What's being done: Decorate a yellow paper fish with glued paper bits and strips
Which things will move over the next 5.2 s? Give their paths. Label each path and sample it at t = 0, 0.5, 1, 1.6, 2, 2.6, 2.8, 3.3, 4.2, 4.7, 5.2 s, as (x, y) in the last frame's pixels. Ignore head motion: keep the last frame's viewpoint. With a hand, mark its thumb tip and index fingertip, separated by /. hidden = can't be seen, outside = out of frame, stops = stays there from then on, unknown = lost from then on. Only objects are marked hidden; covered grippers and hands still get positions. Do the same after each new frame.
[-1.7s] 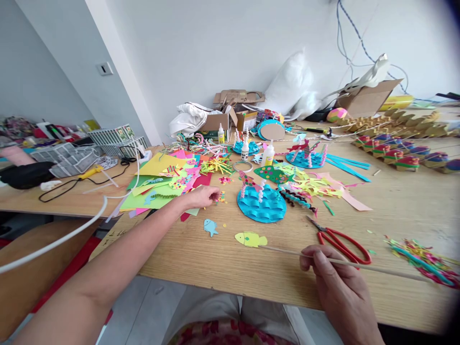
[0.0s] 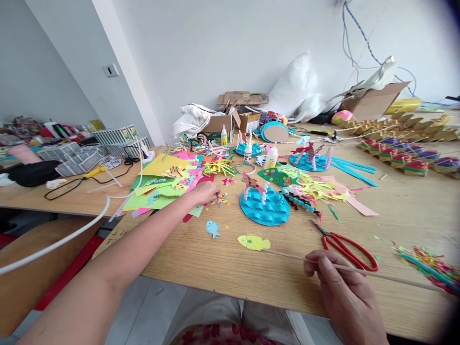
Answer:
long thin wooden stick: (348, 268) (349, 268) (349, 269) (353, 270) (352, 271) (352, 272) (338, 270) (305, 240) (288, 230) (296, 232) (292, 231)
red paper dot: hidden hidden (224, 198) hidden hidden (255, 244) stops
left hand: (215, 196)/(216, 199) (216, 195)/(217, 199) (223, 199)/(224, 201) (249, 237)/(246, 240) (251, 242)/(247, 245) (250, 238)/(246, 241) (241, 246)/(243, 249) (235, 248)/(245, 248) (239, 251)/(245, 250) stops
right hand: (319, 260)/(308, 259) (319, 261)/(309, 259) (320, 261)/(309, 259) (324, 261)/(312, 258) (324, 259)/(312, 258) (320, 260)/(308, 260) (303, 258)/(295, 259) (284, 239)/(274, 243) (270, 232)/(264, 241) stops

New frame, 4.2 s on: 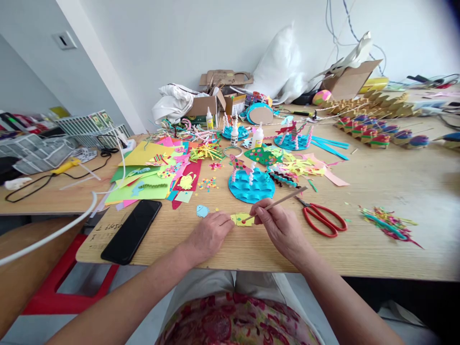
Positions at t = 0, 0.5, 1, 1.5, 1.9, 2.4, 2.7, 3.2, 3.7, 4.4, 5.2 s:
long thin wooden stick: (274, 204) (280, 205) (278, 204) (276, 204) (275, 207) (279, 204) (278, 204) (330, 218) (321, 221) stops
left hand: (229, 229)/(235, 228) (229, 230)/(235, 229) (230, 230)/(235, 229) (229, 230)/(235, 229) (230, 230)/(235, 229) (229, 229)/(235, 228) (230, 230)/(235, 229) (212, 209)/(220, 209) (202, 185)/(204, 188) (208, 185)/(207, 186) (203, 183)/(205, 185)
right hand: (257, 208)/(252, 217) (261, 208)/(256, 217) (259, 208)/(254, 217) (257, 207)/(252, 216) (258, 211)/(253, 219) (260, 207)/(254, 216) (258, 207)/(252, 217) (299, 217)/(287, 219) (306, 220)/(298, 223) stops

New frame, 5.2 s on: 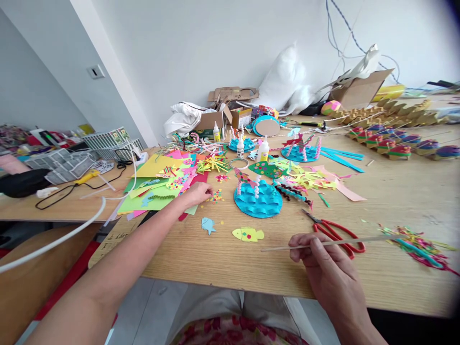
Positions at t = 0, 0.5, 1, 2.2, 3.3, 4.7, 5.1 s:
long thin wooden stick: (329, 243) (329, 243) (328, 244) (330, 243) (312, 222) (312, 221) (278, 211)
red paper dot: (249, 237) (249, 237) (249, 237) (249, 237) (242, 234) stops
pink paper dot: hidden hidden (247, 222) (251, 229) (243, 228) (241, 231) (240, 230)
left hand: (209, 195)/(211, 197) (215, 199)/(218, 202) (246, 224)/(243, 228) (249, 230)/(247, 231) (244, 223)/(248, 223) (224, 228)/(233, 234) (224, 233)/(233, 235)
right hand: (312, 241)/(302, 244) (310, 240)/(300, 244) (311, 240)/(302, 245) (311, 241)/(302, 245) (286, 222)/(276, 227) (287, 220)/(276, 226) (259, 214)/(254, 223)

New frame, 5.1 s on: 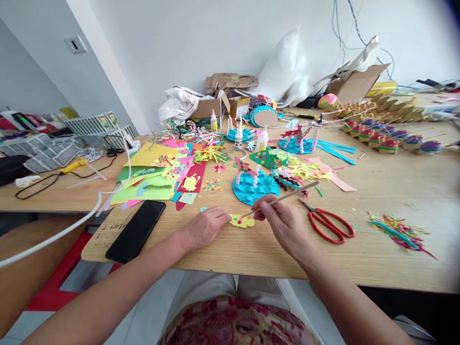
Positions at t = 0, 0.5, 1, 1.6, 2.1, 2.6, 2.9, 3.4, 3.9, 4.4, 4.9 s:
long thin wooden stick: (279, 199) (269, 199) (270, 200) (271, 199) (312, 209) (328, 218) (315, 218) (305, 219) (332, 223) (340, 228) (336, 232)
left hand: (223, 222)/(232, 223) (224, 227)/(232, 228) (224, 227)/(233, 228) (223, 226)/(233, 228) (219, 224)/(234, 225) (219, 220)/(229, 221) (223, 225)/(233, 228) (210, 204)/(214, 201) (193, 197)/(197, 198) (199, 195)/(201, 198) (197, 190)/(200, 194)
right hand: (260, 203)/(254, 212) (252, 203)/(248, 213) (253, 202)/(249, 212) (252, 202)/(247, 212) (281, 208)/(271, 212) (302, 217)/(289, 219) (288, 218)/(276, 223) (280, 217)/(270, 224) (298, 219)/(285, 219) (310, 222)/(297, 224) (315, 229)/(300, 228)

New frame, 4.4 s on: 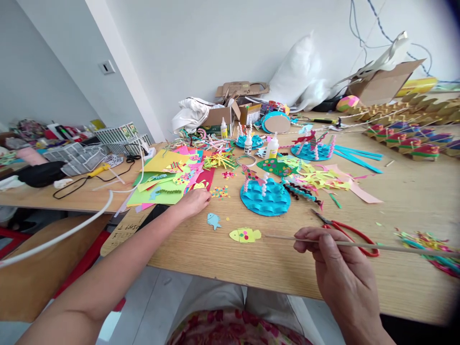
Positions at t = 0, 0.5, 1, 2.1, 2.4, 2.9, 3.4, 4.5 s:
long thin wooden stick: (355, 244) (351, 249) (357, 251) (357, 247) (352, 241) (315, 227) (314, 225) (273, 224)
left hand: (207, 201)/(209, 204) (205, 197)/(208, 200) (214, 195)/(215, 199) (221, 206)/(225, 206) (232, 220)/(238, 224) (237, 228)/(238, 230) (237, 226)/(243, 229) (246, 225)/(248, 219)
right hand: (320, 236)/(307, 237) (326, 243)/(310, 241) (330, 245)/(312, 243) (318, 241)/(303, 239) (310, 235)/(295, 236) (290, 224)/(277, 229) (287, 222)/(276, 227) (255, 226)/(257, 229)

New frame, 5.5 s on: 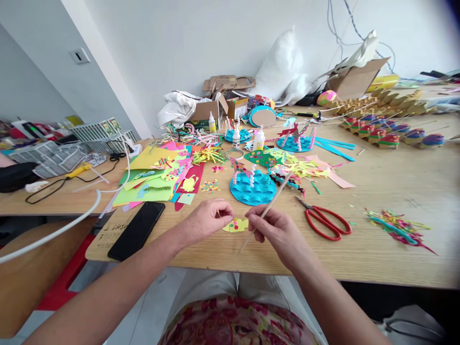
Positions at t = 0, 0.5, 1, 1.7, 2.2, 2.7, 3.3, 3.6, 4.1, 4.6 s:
long thin wooden stick: (265, 212) (293, 206) (276, 209) (276, 210) (277, 211) (272, 212) (271, 212) (275, 214) stops
left hand: (229, 219)/(232, 223) (226, 225)/(229, 231) (227, 225)/(229, 231) (228, 227)/(231, 232) (231, 228)/(231, 230) (229, 228)/(231, 230) (224, 226)/(229, 230) stops
right hand: (249, 215)/(249, 219) (265, 210)/(263, 212) (250, 214)/(246, 217) stops

